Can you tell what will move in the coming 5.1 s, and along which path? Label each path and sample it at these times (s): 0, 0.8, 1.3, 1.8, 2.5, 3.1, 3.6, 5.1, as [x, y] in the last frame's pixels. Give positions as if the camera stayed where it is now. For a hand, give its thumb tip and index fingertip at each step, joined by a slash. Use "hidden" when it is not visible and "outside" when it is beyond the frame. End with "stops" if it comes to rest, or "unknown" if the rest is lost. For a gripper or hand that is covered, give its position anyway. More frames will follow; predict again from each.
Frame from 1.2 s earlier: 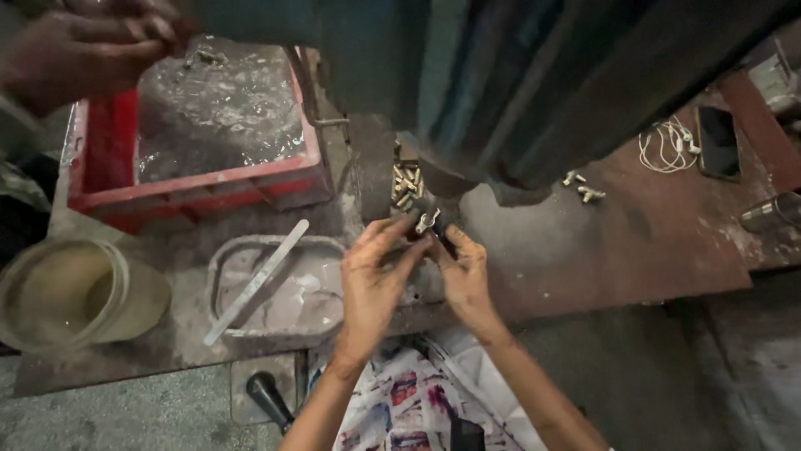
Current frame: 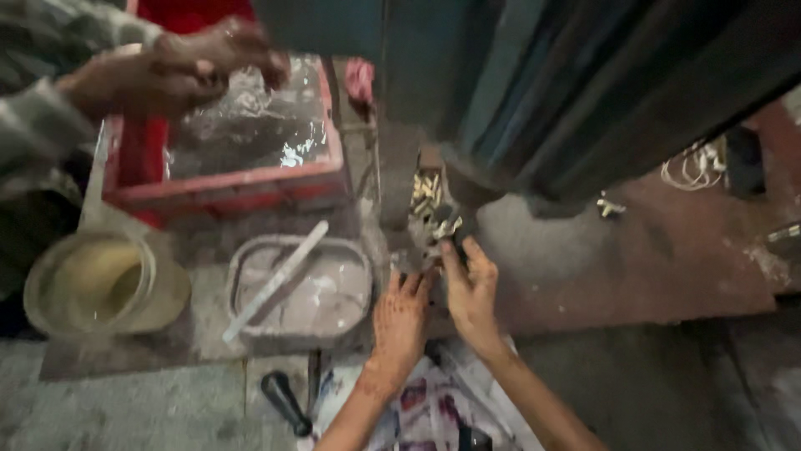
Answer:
small black block: [448, 229] [450, 224] [443, 225] [451, 231] [449, 232] [486, 266] [467, 286] [433, 345]
bunch of small brass pins: hidden hidden [406, 289] [404, 301] [402, 275] hidden hidden [268, 126]
left hand: [420, 304]/[433, 266] [425, 291]/[423, 267] [410, 307]/[402, 287] [413, 309]/[401, 286] [409, 296]/[397, 267] [412, 277]/[413, 258] [427, 309]/[432, 287] [292, 213]/[247, 158]
right hand: [457, 240]/[452, 237] [444, 249]/[435, 245] [445, 246]/[434, 243] [452, 243]/[443, 238] [448, 250]/[440, 244] [466, 275]/[479, 275] [456, 297]/[459, 279] [446, 348]/[433, 343]

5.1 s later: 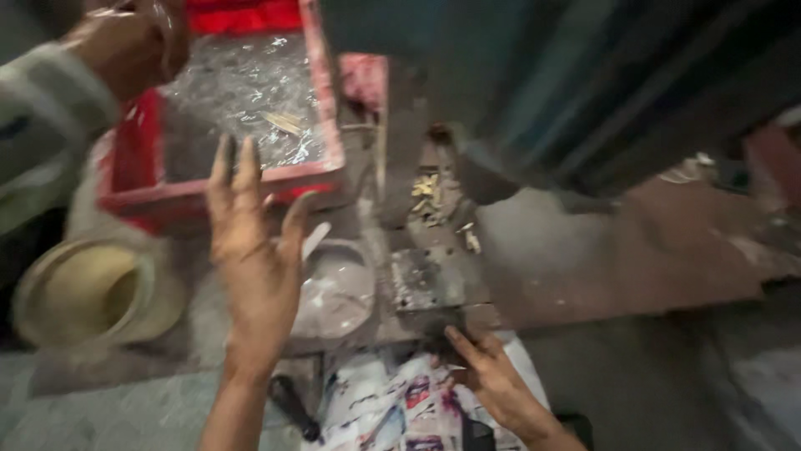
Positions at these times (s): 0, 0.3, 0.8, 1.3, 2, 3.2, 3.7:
small black block: [442, 338] [400, 355] [442, 348] [621, 240] [606, 141] hidden [603, 141]
pile of brass tee fittings: [621, 191] [621, 191] [621, 191] [621, 191] [592, 176] [536, 197] [526, 199]
left hand: [307, 209]/[263, 155] [375, 293]/[404, 309] [391, 315]/[412, 297] [258, 359]/[252, 283] [360, 402]/[359, 372] [443, 416]/[421, 378] [454, 431]/[431, 382]
right hand: [455, 340]/[442, 336] [411, 396]/[412, 383] [476, 354]/[437, 357] [612, 254]/[607, 240] [579, 151]/[605, 129] [516, 155]/[544, 134] [589, 148]/[589, 143]

